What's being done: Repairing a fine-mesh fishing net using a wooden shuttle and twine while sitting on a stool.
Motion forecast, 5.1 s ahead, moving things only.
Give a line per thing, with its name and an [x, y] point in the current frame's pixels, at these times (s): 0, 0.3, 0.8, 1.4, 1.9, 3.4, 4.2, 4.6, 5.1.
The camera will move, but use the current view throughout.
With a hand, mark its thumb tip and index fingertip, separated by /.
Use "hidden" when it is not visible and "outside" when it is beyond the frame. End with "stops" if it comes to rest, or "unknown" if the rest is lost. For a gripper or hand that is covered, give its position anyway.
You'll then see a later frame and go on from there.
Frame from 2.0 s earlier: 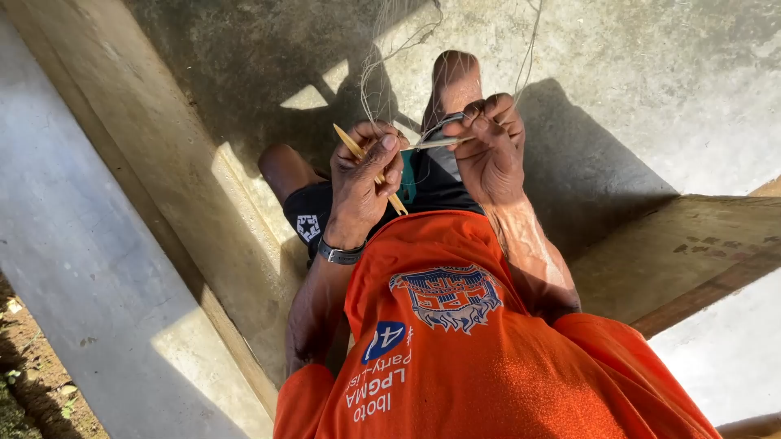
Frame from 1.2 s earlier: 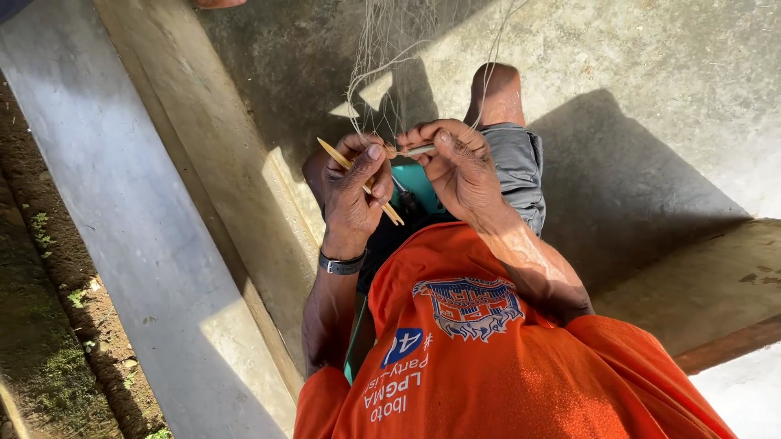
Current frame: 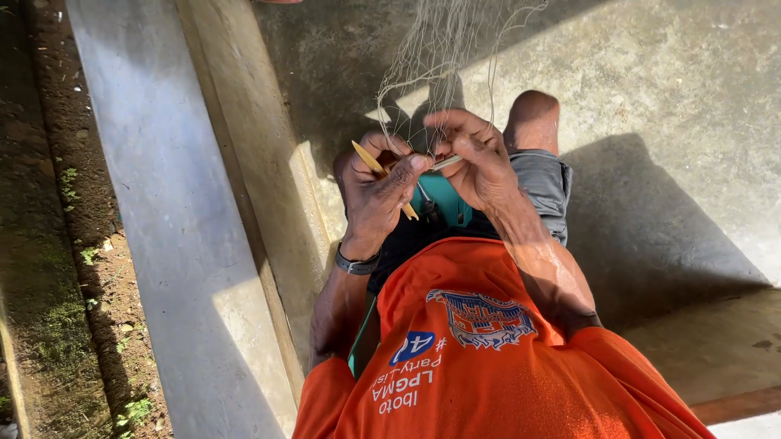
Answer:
wooden netting shuttle: [383, 178] [327, 169] [350, 167] [352, 167] [357, 162] [335, 161] [366, 163] [430, 256] [457, 263]
fine-mesh fishing net: [433, 67] [382, 52] [411, 60] [419, 61] [430, 57] [400, 65] [427, 56] [461, 63] [470, 59]
left hand: [418, 158]/[405, 154] [356, 127]/[342, 132] [377, 131]/[366, 132] [372, 130]/[363, 135] [382, 126]/[375, 123] [360, 127]/[360, 117] [391, 132]/[395, 116] [452, 225]/[459, 207] [461, 239]/[478, 221]
right hand: [458, 141]/[434, 125] [450, 121]/[444, 121] [446, 142]/[440, 132] [441, 155]/[438, 122] [439, 162]/[439, 138] [420, 163]/[415, 144] [429, 150]/[426, 146] [444, 149]/[440, 141] [468, 170]/[461, 154]

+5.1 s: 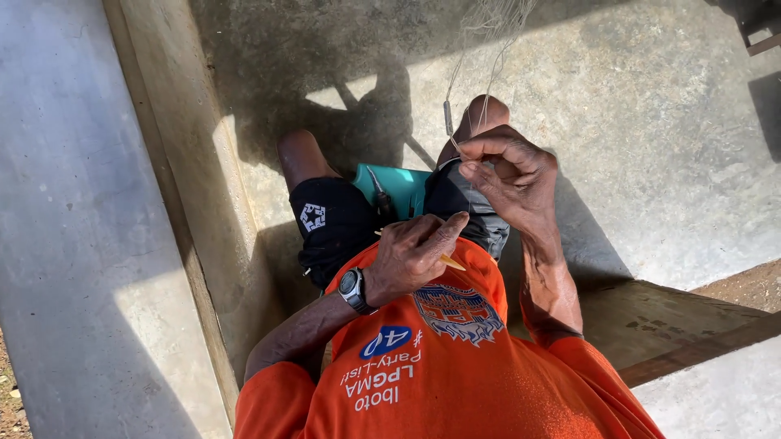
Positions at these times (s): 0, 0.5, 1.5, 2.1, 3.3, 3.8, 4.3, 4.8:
wooden netting shuttle: [442, 257] [436, 160] [363, 216] [337, 126] [395, 273] [505, 308] [445, 219] [435, 180]
fine-mesh fishing net: [488, 49] [495, 33] [499, 39] [486, 52] [496, 44] [519, 44] [506, 47] [499, 49]
left hand: [446, 233]/[468, 216] [439, 149]/[449, 147] [381, 216]/[396, 195] [325, 119]/[331, 91] [407, 267]/[417, 252] [496, 307]/[508, 292] [455, 203]/[463, 189] [446, 172]/[454, 162]
right hand: [467, 164]/[464, 145] [464, 158]/[468, 149] [464, 153]/[466, 144] [473, 171]/[465, 157] [486, 154]/[481, 146] [475, 166]/[488, 156] [502, 153]/[485, 155] [491, 163]/[471, 163]

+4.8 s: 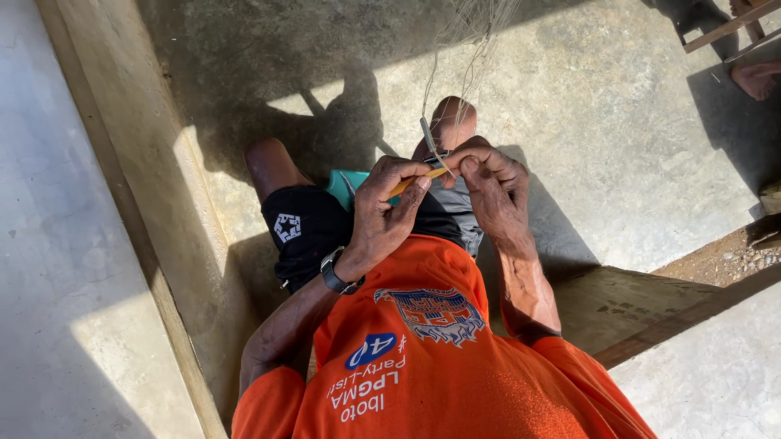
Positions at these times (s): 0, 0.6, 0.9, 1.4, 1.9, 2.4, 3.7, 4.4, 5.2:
wooden netting shuttle: [412, 183] [459, 194] [370, 222] [386, 303] [493, 315] [562, 125] [467, 199] [421, 270] [466, 278]
fine-mesh fishing net: [466, 51] [462, 35] [467, 49] [460, 57] [477, 48] [482, 14] [472, 53] [482, 64] [510, 44]
left hand: [422, 175]/[430, 164] [456, 210]/[468, 203] [388, 263]/[392, 247] [382, 297]/[390, 291] [484, 310]/[492, 304] [587, 84]/[588, 76] [461, 218]/[474, 207] [409, 266]/[415, 255] [466, 280]/[478, 267]
right hand: [465, 163]/[446, 164] [455, 161]/[436, 157] [466, 170]/[453, 160] [458, 165]/[460, 158] [470, 156]/[466, 157] [467, 141]/[468, 156] [468, 163]/[456, 161] [463, 171]/[481, 153] [465, 156]/[499, 119]

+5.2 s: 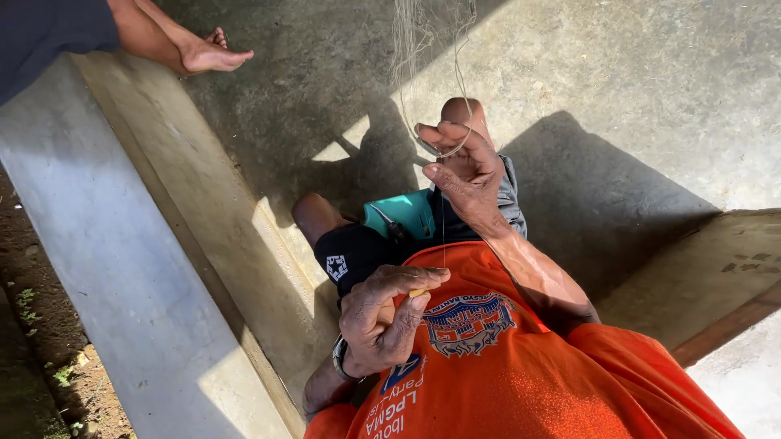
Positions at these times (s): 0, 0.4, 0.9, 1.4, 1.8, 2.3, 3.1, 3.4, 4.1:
wooden netting shuttle: [417, 293] [404, 31] [375, 126] [333, 153] [438, 159] [355, 170] [379, 183] [387, 178] [306, 298]
fine-mesh fishing net: [425, 59] [427, 77] [414, 122] [382, 94] [381, 91] [387, 91] [386, 84] [389, 92] [405, 96]
left hand: [420, 295]/[425, 281] [397, 49]/[399, 17] [395, 41]/[401, 73] [333, 141]/[330, 123] [433, 176]/[434, 166] [393, 186]/[422, 175] [424, 202]/[453, 179] [423, 237]/[436, 231] [313, 298]/[322, 284]
right hand: [427, 170]/[444, 126] [424, 179]/[425, 166] [418, 167]/[418, 151] [407, 184]/[412, 166] [451, 192]/[447, 187] [446, 168]/[413, 155] [460, 179]/[408, 163] [450, 173]/[409, 164] [461, 154]/[432, 144]

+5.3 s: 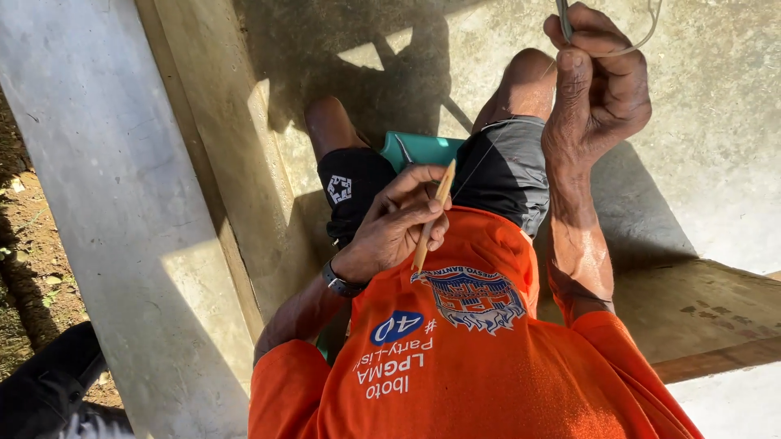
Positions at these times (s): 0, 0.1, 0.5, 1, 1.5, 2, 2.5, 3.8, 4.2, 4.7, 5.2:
wooden netting shuttle: [434, 215] [407, 191] [246, 257] [376, 115] [460, 18] [422, 60] [548, 130] [598, 321] [468, 115] [470, 389] [420, 119]
fine-mesh fishing net: [604, 18] [600, 11] [535, 10] outside outside outside outside [516, 34] [515, 25] [527, 27] [534, 17]
left hand: [439, 206]/[452, 177] [408, 182]/[417, 157] [262, 289]/[259, 246] [408, 111]/[442, 72] [512, 16]/[516, 16] [466, 59]/[474, 57] [531, 126]/[551, 120] [591, 329]/[638, 328] [456, 109]/[485, 99] [449, 364]/[450, 375] [418, 123]/[467, 118]
right hand: [574, 52]/[574, 40] [572, 53]/[576, 42] [497, 115]/[518, 90] [476, 105]/[487, 107] [429, 128]/[443, 119] [422, 135]/[434, 127] [436, 127]/[448, 107] [502, 140]/[493, 132] [506, 140]/[493, 146] [518, 122]/[493, 134] [516, 135]/[498, 136]

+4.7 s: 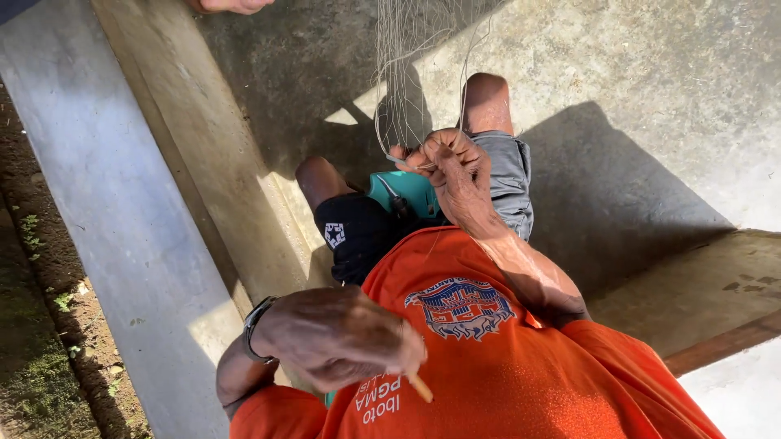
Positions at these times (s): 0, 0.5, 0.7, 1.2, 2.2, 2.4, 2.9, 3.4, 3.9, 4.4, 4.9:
wooden netting shuttle: [415, 383] [342, 162] [352, 158] [391, 180] [416, 277] [420, 280] [512, 315] [436, 183] [453, 170] [525, 274] [478, 311]
fine-mesh fishing net: [417, 71] [418, 63] [417, 64] [398, 73] [458, 96] [465, 91] [493, 79] [512, 54] [476, 53] [464, 59] [490, 72]
left hand: [391, 363]/[397, 374] [343, 166]/[380, 153] [366, 160]/[394, 151] [410, 184]/[425, 184] [434, 273]/[445, 258] [440, 274]/[458, 261] [510, 299]/[516, 301] [474, 174]/[470, 171] [504, 170]/[501, 165] [537, 359]/[557, 346] [472, 299]/[496, 286]
right hand: [435, 145]/[421, 159] [437, 156]/[423, 160] [434, 163]/[421, 170] [421, 173]/[412, 175] [473, 168]/[466, 170] [477, 172]/[467, 167] [508, 180]/[504, 164] [538, 169]/[520, 173] [513, 176]/[495, 182] [485, 180]/[478, 180] [462, 188]/[475, 169]

